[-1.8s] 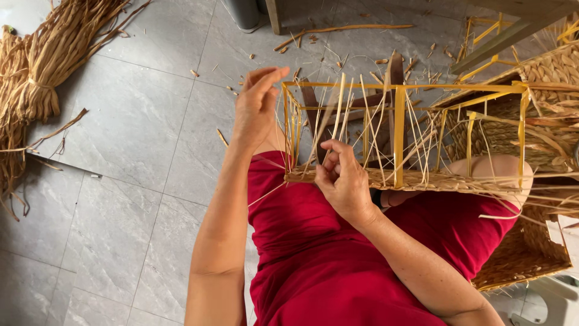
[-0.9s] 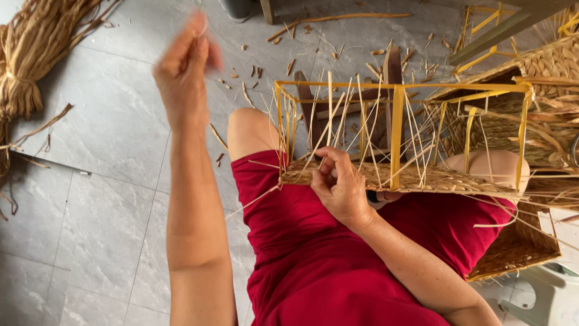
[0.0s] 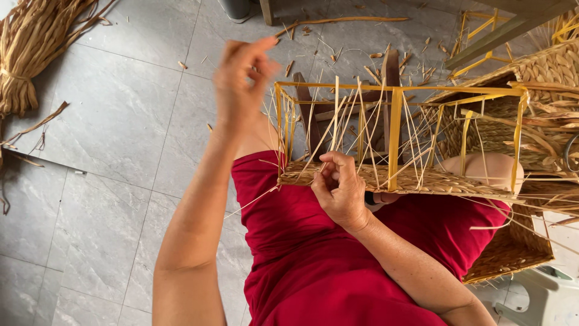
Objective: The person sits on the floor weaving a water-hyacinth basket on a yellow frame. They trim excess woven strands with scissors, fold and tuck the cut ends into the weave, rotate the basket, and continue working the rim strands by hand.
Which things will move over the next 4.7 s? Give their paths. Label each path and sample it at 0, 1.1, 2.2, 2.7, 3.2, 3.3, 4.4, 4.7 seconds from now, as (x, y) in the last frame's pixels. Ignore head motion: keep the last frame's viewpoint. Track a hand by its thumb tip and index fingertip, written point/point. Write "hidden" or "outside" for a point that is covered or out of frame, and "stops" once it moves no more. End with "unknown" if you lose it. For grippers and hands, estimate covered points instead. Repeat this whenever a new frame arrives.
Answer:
left hand: (279, 64)/(272, 44) (298, 109)/(298, 100) (329, 160)/(321, 159) (319, 183)/(317, 176) (316, 186)/(315, 185) (319, 177)/(315, 177) (327, 188)/(325, 179) (331, 197)/(332, 190)
right hand: (318, 173)/(328, 156) (321, 165)/(329, 140) (330, 147)/(336, 132) (330, 160)/(335, 161) (325, 180)/(330, 177) (341, 175)/(345, 167) (345, 149)/(347, 139) (347, 195)/(348, 191)

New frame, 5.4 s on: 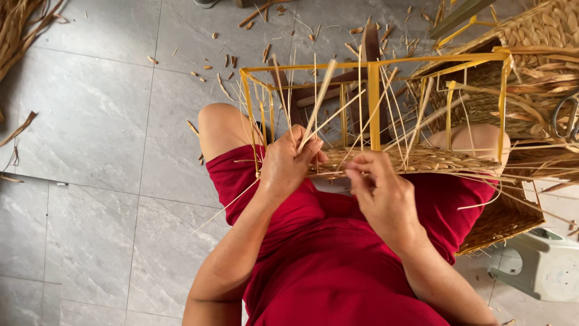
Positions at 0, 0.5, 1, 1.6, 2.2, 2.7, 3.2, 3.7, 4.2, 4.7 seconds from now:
half-woven basket on a yellow frame: (377, 129) (378, 129) (377, 134) (381, 137) (373, 126) (370, 126) (372, 126) (369, 125) stops
left hand: (320, 140)/(315, 148) (316, 135)/(314, 140) (324, 128)/(329, 134) (392, 206)/(392, 195) (391, 164)/(382, 158) (392, 140)/(384, 140) (388, 177)/(390, 173) (387, 163)/(377, 126) (385, 163)/(380, 127) (396, 164)/(389, 157)
right hand: (351, 170)/(359, 160) (338, 122)/(348, 102) (406, 172)/(399, 166) (387, 157)/(411, 123) (415, 147)/(413, 137) (389, 156)/(386, 149) (390, 179)/(399, 173) (381, 129)/(391, 111) (399, 147)/(420, 120) (395, 95)/(395, 83)

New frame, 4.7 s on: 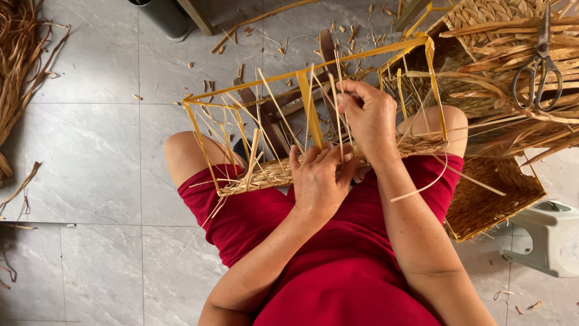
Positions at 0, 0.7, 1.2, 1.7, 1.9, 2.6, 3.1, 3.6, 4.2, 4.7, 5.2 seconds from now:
left hand: (354, 160)/(347, 154) (347, 165)/(352, 158) (349, 155)/(342, 148) (350, 166)/(344, 163) (365, 168)/(355, 148) (365, 153)/(359, 148) (367, 141)/(361, 141) (366, 150)/(363, 145) (372, 162)/(376, 158) (378, 163)/(374, 159) (378, 143)/(369, 143)
right hand: (342, 94)/(340, 83) (377, 124)/(376, 123) (365, 142)/(357, 131) (356, 122)/(355, 106) (358, 117)/(359, 110) (369, 108)/(370, 97) (394, 178)/(388, 169) (371, 110)/(377, 94) (399, 132)/(401, 133) (388, 125)/(392, 125) (377, 85)/(393, 57)

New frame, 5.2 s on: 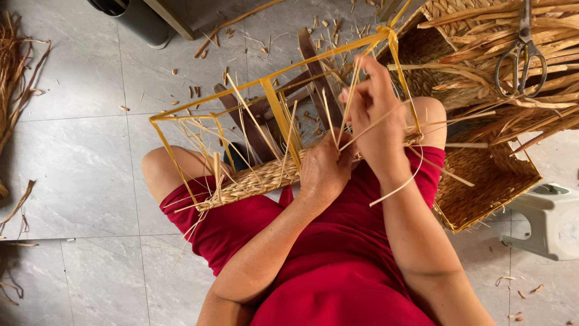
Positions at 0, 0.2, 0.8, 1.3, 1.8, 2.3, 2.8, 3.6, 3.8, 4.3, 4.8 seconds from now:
left hand: (356, 145)/(347, 144) (353, 134)/(352, 138) (367, 153)/(356, 149) (373, 159)/(371, 149) (370, 152)/(364, 143) (369, 138)/(366, 138) (367, 133)/(367, 135) (385, 144)/(387, 128) (388, 143)/(387, 130) (380, 103)/(378, 109) (380, 99)/(377, 107)
right hand: (347, 88)/(359, 59) (381, 165)/(378, 158) (359, 100)/(359, 92) (382, 135)/(386, 132) (361, 96)/(363, 82) (400, 107)/(400, 89) (380, 98)/(383, 83) (413, 109)/(411, 106) (405, 106)/(407, 103) (396, 138)/(392, 130) (407, 149)/(413, 135)

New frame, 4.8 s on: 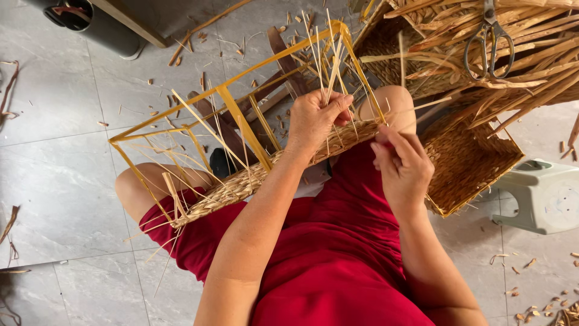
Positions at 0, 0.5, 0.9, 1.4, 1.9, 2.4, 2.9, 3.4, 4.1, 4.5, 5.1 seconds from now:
half-woven basket on a yellow frame: (256, 136) (256, 136) (254, 138) (255, 137) (256, 136) (255, 135) (257, 139) (253, 128) (273, 67) (313, 107) (273, 145)
left hand: (348, 95)/(347, 104) (339, 94)/(341, 101) (370, 130)/(365, 116) (381, 137)/(381, 121) (373, 116)/(372, 109) (334, 54)/(335, 61) (297, 178)/(294, 178) (309, 153)/(305, 143) (146, 164)/(134, 135) (218, 214)/(207, 208) (230, 227)/(221, 218)
right hand: (379, 143)/(384, 129) (355, 84)/(358, 71) (371, 92)/(372, 93) (408, 107)/(407, 106) (392, 96)/(390, 86) (411, 115)/(412, 99) (369, 156)/(392, 127) (405, 92)/(392, 92) (369, 122)/(379, 60) (368, 145)/(365, 128) (278, 198)/(268, 190)

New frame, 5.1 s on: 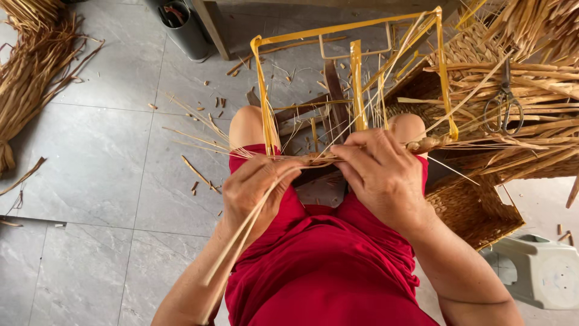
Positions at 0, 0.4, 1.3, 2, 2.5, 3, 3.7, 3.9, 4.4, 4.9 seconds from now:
left hand: (297, 171)/(297, 158) (309, 189)/(303, 155) (335, 113)/(336, 113) (347, 113)/(345, 125) (371, 126)/(367, 129) (356, 122)/(348, 132) (329, 127)/(336, 134) (321, 129)/(333, 122) (337, 268)/(317, 246) (335, 173)/(308, 141)
right hand: (340, 159)/(339, 145) (394, 109)/(388, 112) (325, 150)/(333, 142) (359, 85)/(358, 89) (376, 79)/(363, 76) (358, 143)/(351, 116) (397, 156)/(406, 144) (370, 164)/(377, 157) (381, 168)/(386, 165) (381, 165)/(384, 161)

